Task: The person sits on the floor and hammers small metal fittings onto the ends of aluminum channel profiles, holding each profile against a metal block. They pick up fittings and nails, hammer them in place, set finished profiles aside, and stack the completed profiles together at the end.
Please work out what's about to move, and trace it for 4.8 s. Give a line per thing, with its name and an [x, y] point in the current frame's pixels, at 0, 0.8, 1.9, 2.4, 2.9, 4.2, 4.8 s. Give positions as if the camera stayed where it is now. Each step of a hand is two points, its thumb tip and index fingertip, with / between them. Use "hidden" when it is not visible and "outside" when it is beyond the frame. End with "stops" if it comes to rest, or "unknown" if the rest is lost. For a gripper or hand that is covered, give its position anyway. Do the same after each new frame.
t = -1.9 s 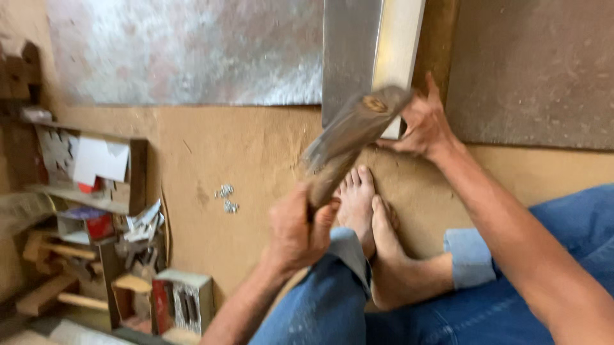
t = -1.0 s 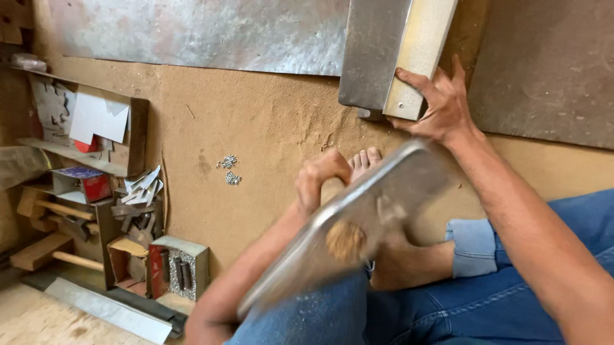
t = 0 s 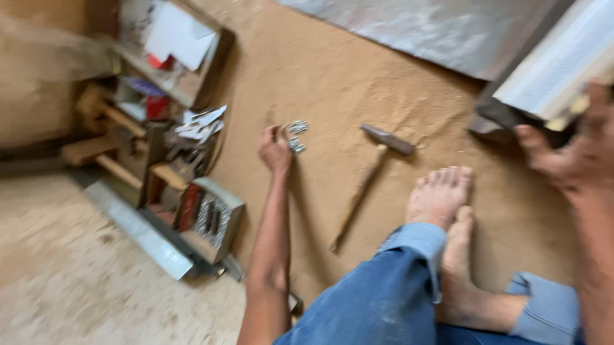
wooden-handled hammer: [368, 174] [368, 174] [368, 174] [385, 151] [430, 175] [252, 219] [389, 174]
aluminum channel profile: [556, 59] [597, 51] [522, 55] [534, 43] [526, 50] [513, 51] [532, 28]
left hand: [279, 122]/[278, 121] [524, 131]/[503, 95] [482, 126]/[478, 97] [399, 165]/[381, 150] [406, 193]/[393, 181] [407, 182]/[396, 168] [383, 198]/[372, 195]
right hand: [509, 129]/[577, 79] outside [504, 94]/[548, 38] [486, 133]/[507, 73] [490, 133]/[505, 71] [477, 134]/[492, 64] [471, 126]/[497, 62]

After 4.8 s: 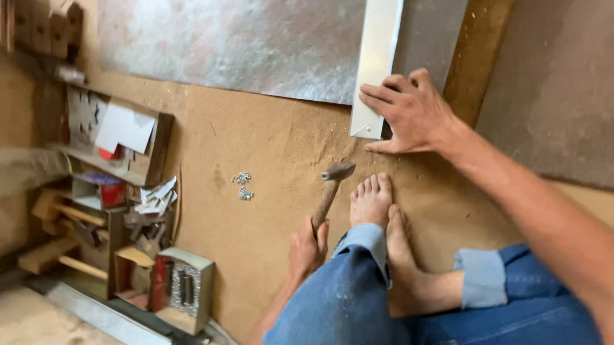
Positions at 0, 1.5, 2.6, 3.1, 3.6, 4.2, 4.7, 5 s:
wooden-handled hammer: [327, 197] [293, 200] hidden hidden hidden hidden hidden hidden
aluminum channel profile: [376, 65] outside outside outside stops
left hand: [327, 219]/[317, 220] [369, 202]/[355, 185] [390, 211]/[368, 179] [390, 211]/[374, 184] [417, 54]/[387, 15] outside outside [548, 69]/[546, 14]
right hand: [368, 141]/[368, 92] outside outside outside outside outside outside outside

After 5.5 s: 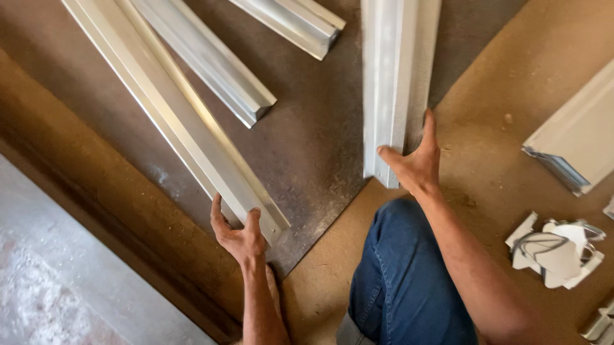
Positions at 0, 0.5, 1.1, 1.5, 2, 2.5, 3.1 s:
aluminum channel profile: [178, 120] [387, 71] [389, 57] [389, 57] hidden hidden [331, 67]
aluminum channel profile: [395, 88] hidden hidden hidden hidden hidden [343, 68]
aluminum channel profile: [206, 58] [206, 58] [200, 47] [209, 73] [243, 128] [391, 72] [304, 68]
aluminum channel profile: [293, 21] [293, 21] [282, 19] [258, 40] [388, 91] [355, 81] [318, 70]
left hand: [254, 210]/[215, 193] [390, 147]/[364, 113] [262, 74]/[217, 78] [257, 129]/[215, 124] [291, 192]/[251, 173] [405, 137]/[368, 101] [322, 108]/[321, 123]
right hand: [375, 140]/[417, 99] [448, 102]/[464, 90] [290, 27]/outside [290, 85]/[310, 39] [376, 132]/[420, 108] [409, 86]/[423, 82] [342, 175]/[353, 116]

